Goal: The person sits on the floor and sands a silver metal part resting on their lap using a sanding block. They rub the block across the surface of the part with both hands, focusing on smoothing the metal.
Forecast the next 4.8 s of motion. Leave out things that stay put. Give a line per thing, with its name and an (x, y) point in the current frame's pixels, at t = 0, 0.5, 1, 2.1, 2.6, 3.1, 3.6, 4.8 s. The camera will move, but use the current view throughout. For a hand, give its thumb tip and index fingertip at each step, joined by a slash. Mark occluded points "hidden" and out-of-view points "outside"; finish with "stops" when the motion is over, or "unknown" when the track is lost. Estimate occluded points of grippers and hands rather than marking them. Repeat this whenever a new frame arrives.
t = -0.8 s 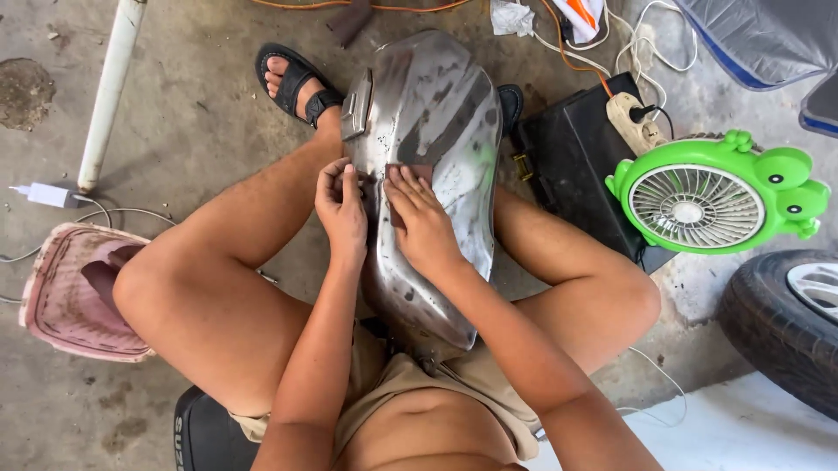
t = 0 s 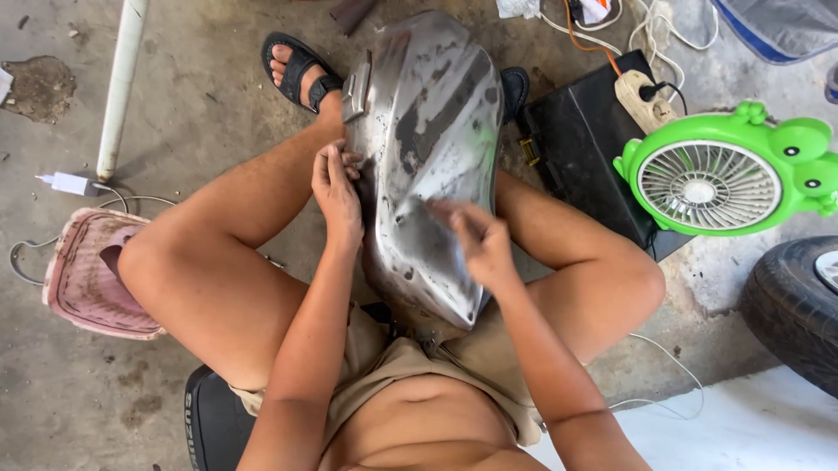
brown sanding pad: (446, 212) (497, 190) (491, 191) (444, 239) (401, 205) (412, 120) (400, 151) (401, 104)
silver metal fuel tank: (422, 167) (439, 196) (443, 203) (458, 201) (459, 201) (458, 203) (451, 195) (450, 183)
left hand: (329, 146)/(347, 141) (385, 222)/(372, 210) (386, 206)/(346, 193) (462, 242)/(442, 216) (423, 210)/(385, 189) (433, 118)/(403, 100) (423, 146)/(390, 124) (424, 108)/(393, 86)
right hand: (453, 209)/(435, 203) (525, 183)/(520, 189) (511, 184)/(518, 181) (448, 239)/(460, 240) (494, 201)/(487, 203) (477, 206)/(477, 206) (477, 146)/(503, 129) (480, 139)/(505, 124)

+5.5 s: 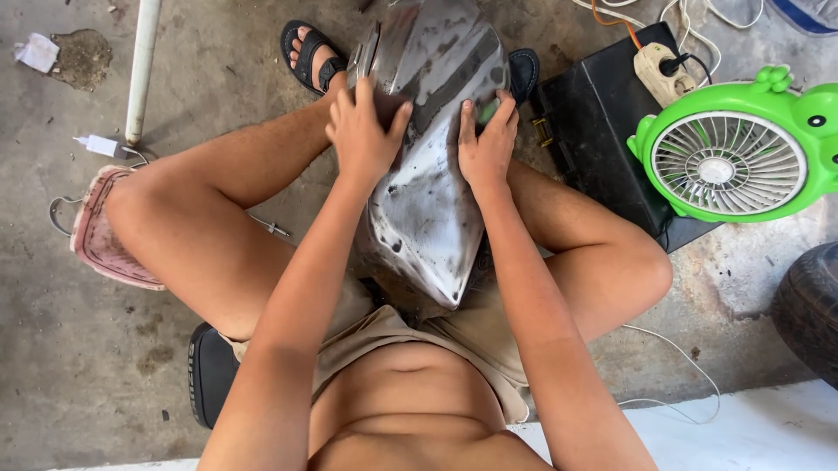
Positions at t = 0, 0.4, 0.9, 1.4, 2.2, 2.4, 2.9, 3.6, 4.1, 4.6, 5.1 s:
brown sanding pad: (381, 106) (399, 68) (393, 91) (387, 108) (418, 38) (405, 62) (413, 34) (403, 62) (409, 52) (416, 40) (421, 31)
left hand: (407, 106)/(374, 81) (418, 77)/(391, 49) (412, 101)/(390, 66) (402, 118)/(380, 83) (434, 50)/(412, 11) (420, 73)/(396, 38) (427, 44)/(402, 8) (420, 76)/(395, 44) (427, 67)/(400, 31) (431, 53)/(408, 20) (435, 44)/outside

